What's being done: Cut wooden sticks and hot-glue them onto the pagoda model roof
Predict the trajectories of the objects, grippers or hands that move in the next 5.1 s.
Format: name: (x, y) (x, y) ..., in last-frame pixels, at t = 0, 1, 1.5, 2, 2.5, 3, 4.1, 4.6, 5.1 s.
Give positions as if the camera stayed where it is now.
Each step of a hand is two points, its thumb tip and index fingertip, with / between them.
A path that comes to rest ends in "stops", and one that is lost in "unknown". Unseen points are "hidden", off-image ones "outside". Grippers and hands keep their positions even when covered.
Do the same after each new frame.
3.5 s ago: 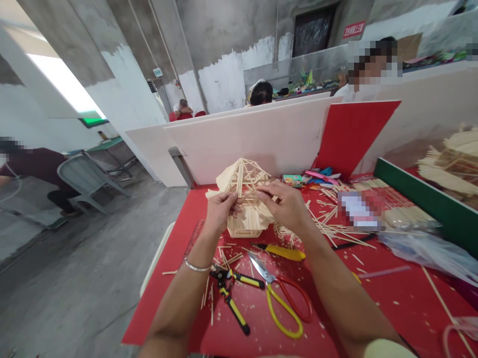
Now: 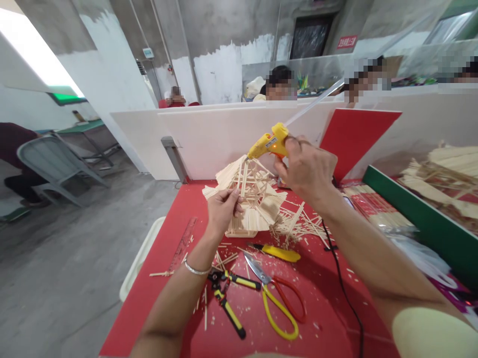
yellow hot glue gun: (272, 143) (270, 144) (269, 153) (263, 164) (265, 162) (274, 150) (268, 145) (268, 144) (271, 137)
right hand: (275, 157)/(283, 139) (278, 157)/(283, 138) (278, 166)/(282, 150) (277, 174)/(274, 163) (278, 172)/(276, 158) (282, 162)/(286, 143) (276, 157)/(281, 138) (277, 156)/(281, 137) (279, 152)/(284, 133)

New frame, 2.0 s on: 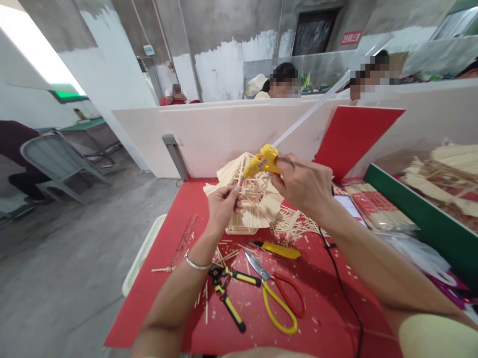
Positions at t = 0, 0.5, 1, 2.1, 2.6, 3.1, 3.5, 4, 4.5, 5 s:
yellow hot glue gun: (264, 161) (266, 159) (275, 147) (269, 142) (269, 140) (272, 133) (271, 133) (269, 132) (267, 130) (267, 128)
right hand: (278, 171)/(275, 161) (278, 169)/(277, 155) (283, 159)/(287, 140) (277, 154)/(282, 136) (277, 154)/(282, 134) (280, 149)/(285, 131) (279, 147)/(283, 132) (279, 145)/(281, 131) (275, 141)/(278, 129) (271, 143)/(281, 127)

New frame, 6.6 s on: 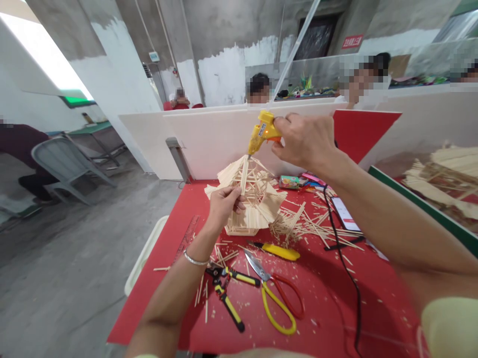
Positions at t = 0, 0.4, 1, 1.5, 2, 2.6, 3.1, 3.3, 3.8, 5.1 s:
yellow hot glue gun: (265, 130) (261, 130) (262, 130) (263, 130) (263, 129) (263, 129) (262, 129) (263, 129) (259, 130) (239, 151)
right hand: (276, 140)/(276, 128) (272, 140)/(274, 128) (272, 141)/(271, 126) (273, 140)/(272, 126) (274, 140)/(273, 126) (273, 140)/(272, 124) (272, 140)/(271, 126) (273, 139)/(273, 127) (270, 138)/(271, 129) (252, 156)/(251, 145)

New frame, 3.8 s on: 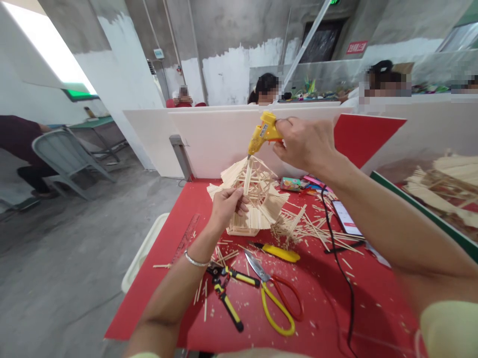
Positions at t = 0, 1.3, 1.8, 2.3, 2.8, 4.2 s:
yellow hot glue gun: (266, 130) (245, 151) (235, 152) (233, 154) (233, 154) (264, 127)
right hand: (277, 139)/(278, 130) (258, 156)/(257, 145) (247, 154)/(246, 146) (245, 153)/(246, 148) (245, 150)/(248, 148) (277, 134)/(279, 123)

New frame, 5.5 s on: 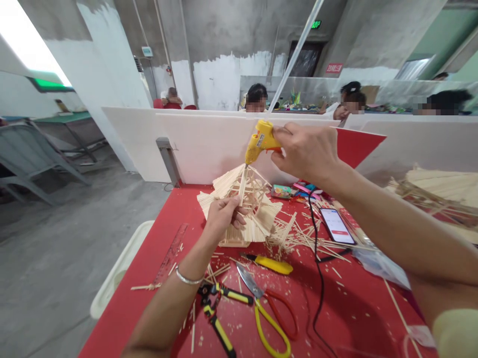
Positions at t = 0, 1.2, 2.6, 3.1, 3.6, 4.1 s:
yellow hot glue gun: (262, 139) (266, 138) (263, 139) (263, 139) (266, 140) (278, 140)
right hand: (276, 147)/(272, 135) (278, 149)/(275, 136) (275, 150)/(274, 138) (274, 150)/(273, 138) (277, 150)/(277, 138) (278, 156)/(289, 137)

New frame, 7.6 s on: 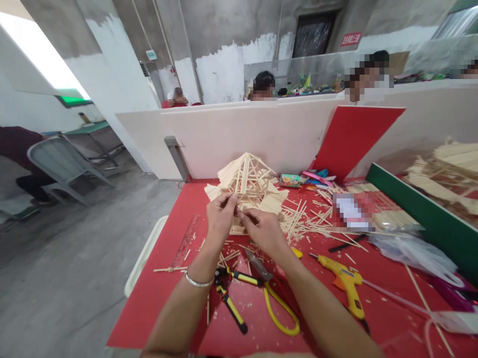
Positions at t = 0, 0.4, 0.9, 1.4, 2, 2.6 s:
right hand: (242, 214)/(238, 217) (250, 184)/(244, 171) (248, 178)/(243, 166) (248, 179)/(243, 166) (248, 178)/(242, 166) (265, 185)/(256, 176)

